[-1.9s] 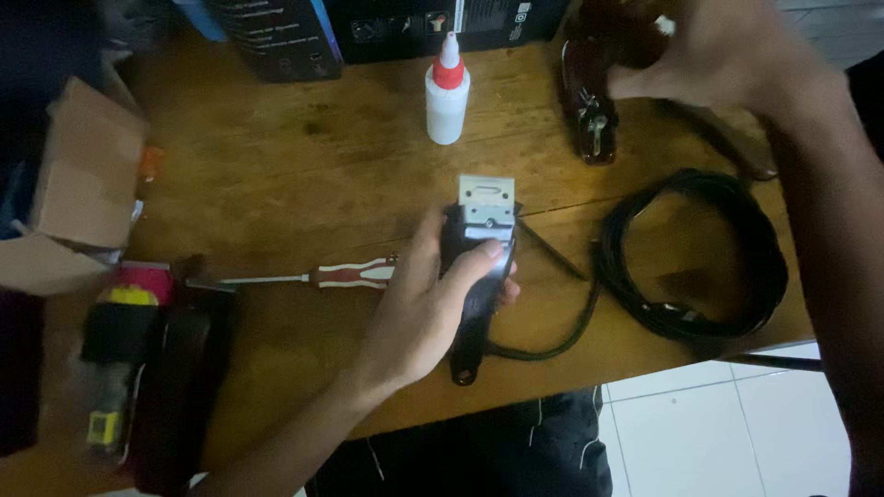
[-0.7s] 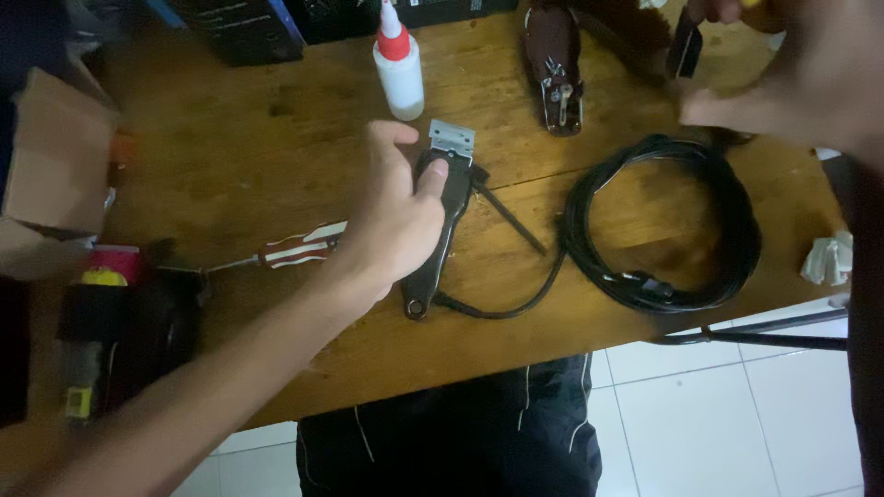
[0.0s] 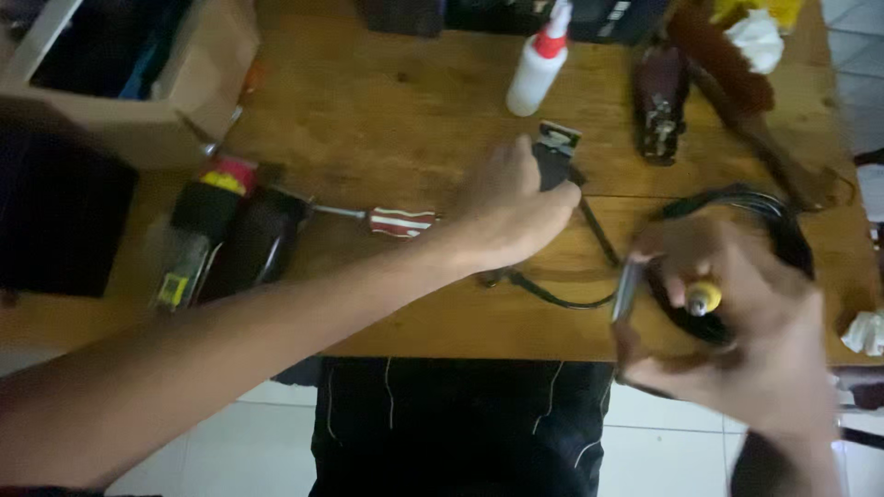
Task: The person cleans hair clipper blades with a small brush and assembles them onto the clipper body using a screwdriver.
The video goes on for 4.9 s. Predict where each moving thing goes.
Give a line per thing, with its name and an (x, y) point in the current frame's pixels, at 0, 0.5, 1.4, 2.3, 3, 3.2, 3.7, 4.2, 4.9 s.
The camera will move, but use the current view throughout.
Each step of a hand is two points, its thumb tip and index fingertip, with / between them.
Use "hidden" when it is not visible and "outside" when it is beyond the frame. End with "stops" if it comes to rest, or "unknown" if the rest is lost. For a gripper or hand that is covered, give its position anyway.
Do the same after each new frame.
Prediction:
black corded hair clipper: (541, 186) (520, 189) stops
large metal clipper blade with two holes: (626, 290) (428, 320) hidden hidden (372, 342) (392, 336) (405, 326) (455, 295) (433, 304)
small metal cutter blade: (558, 135) (556, 101) (556, 101) (556, 101) (556, 101) (556, 101) (556, 101) hidden hidden
small black cleaning brush: (595, 226) (595, 226) (595, 226) (595, 226) (595, 226) (595, 226) (695, 126) (503, 312) (491, 369)
small yellow screwdriver: (702, 297) (495, 301) (648, 342) (751, 154) (667, 153) (661, 146) stops
left hand: (567, 199)/(532, 177) (400, 350)/(414, 291) (436, 364)/(438, 340) (404, 363)/(407, 351) (353, 356)/(346, 339) (375, 334)/(371, 317) (409, 347)/(398, 295) (443, 324)/(434, 279) (430, 334)/(428, 292)
right hand: (618, 321)/(656, 270) (448, 355)/(469, 323) (607, 326)/(624, 311) (756, 169)/(771, 161) (677, 150)/(676, 131) (638, 185)/(641, 158) (711, 178)/(722, 177) (525, 326)/(528, 324) (529, 356)/(536, 366)

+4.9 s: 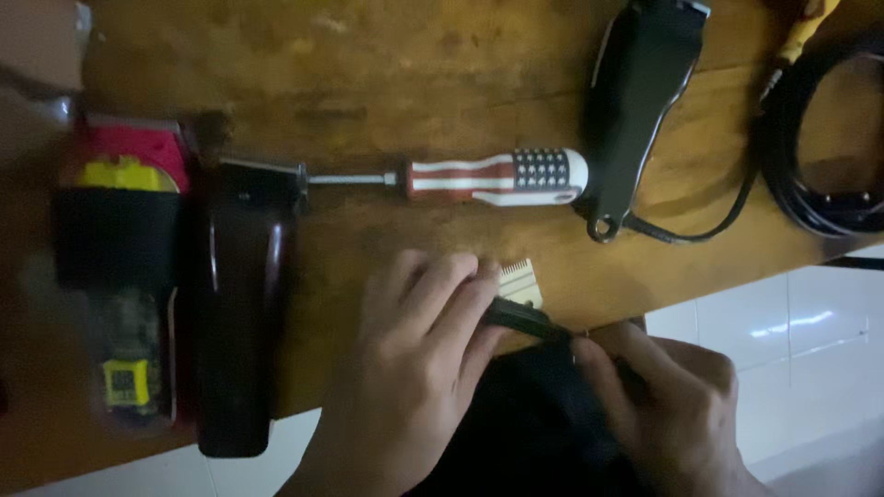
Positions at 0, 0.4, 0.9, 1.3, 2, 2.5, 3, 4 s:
large metal clipper blade with two holes: (511, 287) (520, 284) (516, 279) (497, 319) (478, 338) (478, 329) (480, 301) (496, 311)
small black cleaning brush: (555, 331) (554, 333) (564, 321) (580, 320) (566, 349) (557, 327) (584, 319) (546, 286)
left hand: (514, 332)/(501, 271) (517, 340)/(502, 283) (526, 341)/(515, 267) (508, 394)/(493, 275) (462, 413)/(473, 383) (474, 417)/(487, 371) (486, 401)/(472, 335) (505, 390)/(501, 346)
right hand: (611, 315)/(616, 324) (594, 324)/(607, 342) (612, 320)/(616, 336) (609, 324)/(616, 339) (614, 341)/(615, 361) (593, 330)/(607, 352) (624, 318)/(627, 347) (577, 314)/(591, 324)

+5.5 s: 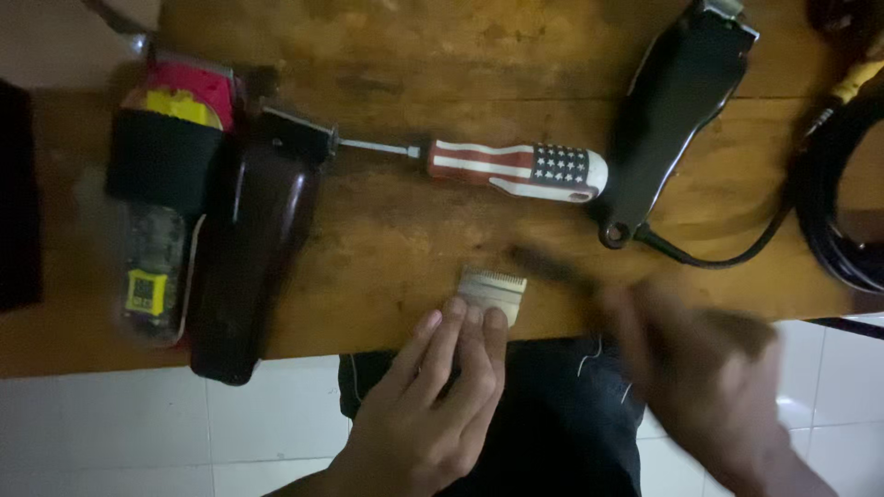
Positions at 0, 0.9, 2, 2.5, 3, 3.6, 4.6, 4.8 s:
large metal clipper blade with two holes: (490, 297) (478, 309) (481, 305) (480, 303) (488, 306) (484, 312) (494, 297) (521, 297)
small black cleaning brush: (583, 282) (581, 340) (565, 288) (539, 300) (553, 292) (555, 311) (547, 325) (606, 295)
left hand: (487, 369)/(502, 328) (468, 359)/(491, 334) (461, 342)/(454, 322) (468, 342)/(459, 325) (474, 338)/(465, 326) (471, 343)/(459, 327) (426, 353)/(464, 325) (487, 379)/(505, 340)
right hand: (605, 308)/(622, 337) (606, 354)/(621, 372) (582, 313)/(598, 340) (570, 315)/(591, 323) (587, 305)/(605, 313) (590, 303)/(616, 323) (571, 333)/(601, 348) (632, 305)/(652, 328)

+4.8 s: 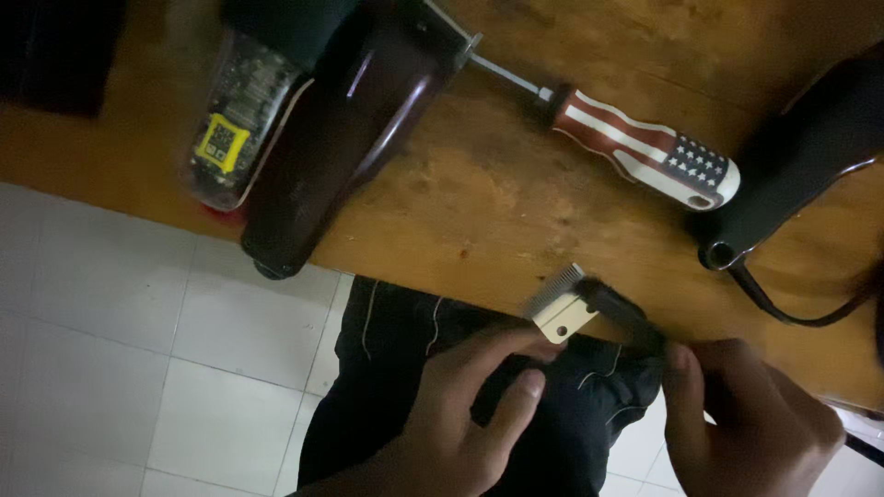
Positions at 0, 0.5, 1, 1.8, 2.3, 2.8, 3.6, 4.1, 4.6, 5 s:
large metal clipper blade with two holes: (561, 305) (561, 305) (575, 298) (573, 281) (556, 282) (552, 288) (580, 291) (583, 294) (557, 302) (560, 305)
small black cleaning brush: (644, 329) (641, 311) (637, 333) (609, 334) (603, 323) (608, 321) (627, 315) (637, 350) (636, 343) (644, 311)
left hand: (523, 369)/(543, 338) (552, 382)/(536, 350) (549, 352)/(569, 326) (542, 351)/(564, 313) (520, 339)/(547, 303) (526, 335)/(548, 307) (524, 335)/(539, 315) (551, 354)/(583, 311) (535, 344)/(557, 326) (542, 343)/(561, 330)
right hand: (670, 345)/(683, 374) (680, 321)/(689, 348) (665, 358)/(682, 378) (664, 377)/(661, 375) (658, 348)/(646, 375) (637, 349)/(633, 378) (627, 334)/(618, 366) (655, 365)/(652, 380) (657, 359)/(659, 384) (644, 351)/(641, 374)

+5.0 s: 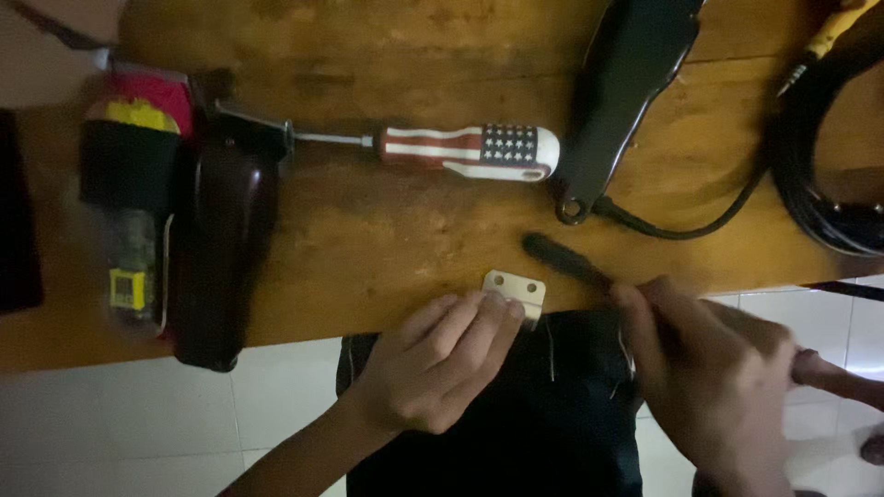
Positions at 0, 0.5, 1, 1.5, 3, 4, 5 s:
large metal clipper blade with two holes: (512, 298) (510, 296) (509, 292) (503, 306) outside (856, 113) outside
small black cleaning brush: (591, 275) (565, 288) (575, 314) (627, 321) outside outside outside
left hand: (510, 337)/(519, 321) (509, 337)/(518, 324) (506, 336)/(512, 319) (504, 334)/(511, 318) outside/(880, 35) (797, 94)/(775, 88) outside/(875, 21)
right hand: (609, 309)/(618, 328) (599, 301)/(611, 323) (633, 304)/(638, 329) (664, 314)/(664, 343) outside outside outside

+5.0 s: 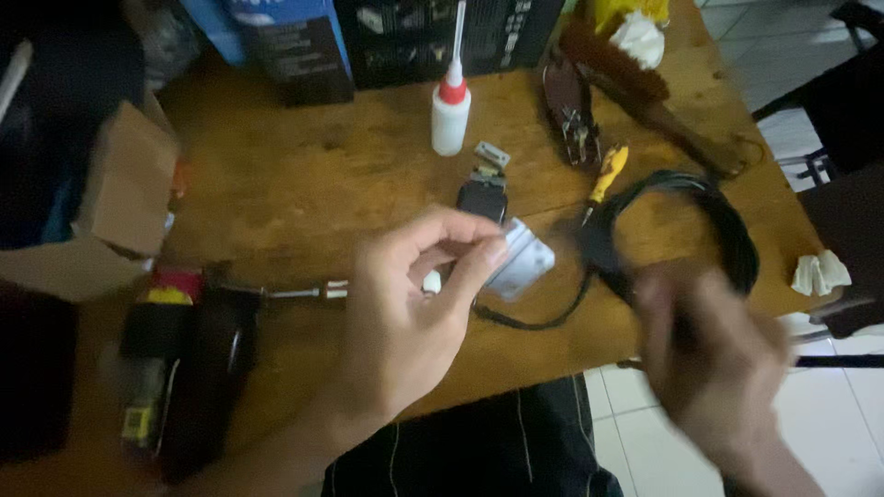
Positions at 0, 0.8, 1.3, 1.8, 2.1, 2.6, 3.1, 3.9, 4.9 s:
black corded hair clipper: (479, 207) (479, 207) (479, 207) (497, 228) (508, 223) (485, 209) (454, 243) (443, 212) (463, 228)
large metal clipper blade with two holes: (517, 260) (555, 309) (645, 442) (612, 241) (575, 236) (588, 324) (526, 368) (509, 344) (509, 344)
small black cleaning brush: (619, 276) (673, 167) (673, 167) (673, 167) (673, 167) (673, 167) (673, 167) (673, 167) hidden
left hand: (504, 248)/(508, 241) (522, 294)/(535, 291) (615, 414)/(630, 405) (515, 243)/(452, 205) (525, 244)/(468, 186) (544, 233)/(497, 189) (519, 238)/(470, 200) (513, 219)/(462, 174) (521, 229)/(487, 188)
right hand: (665, 269)/(664, 278) (605, 303)/(603, 269) (665, 455)/(659, 429) (621, 251)/(625, 236) (595, 251)/(600, 232) (627, 343)/(636, 322) (550, 375)/(565, 366) (506, 170)/(514, 151) (591, 149)/(601, 128)

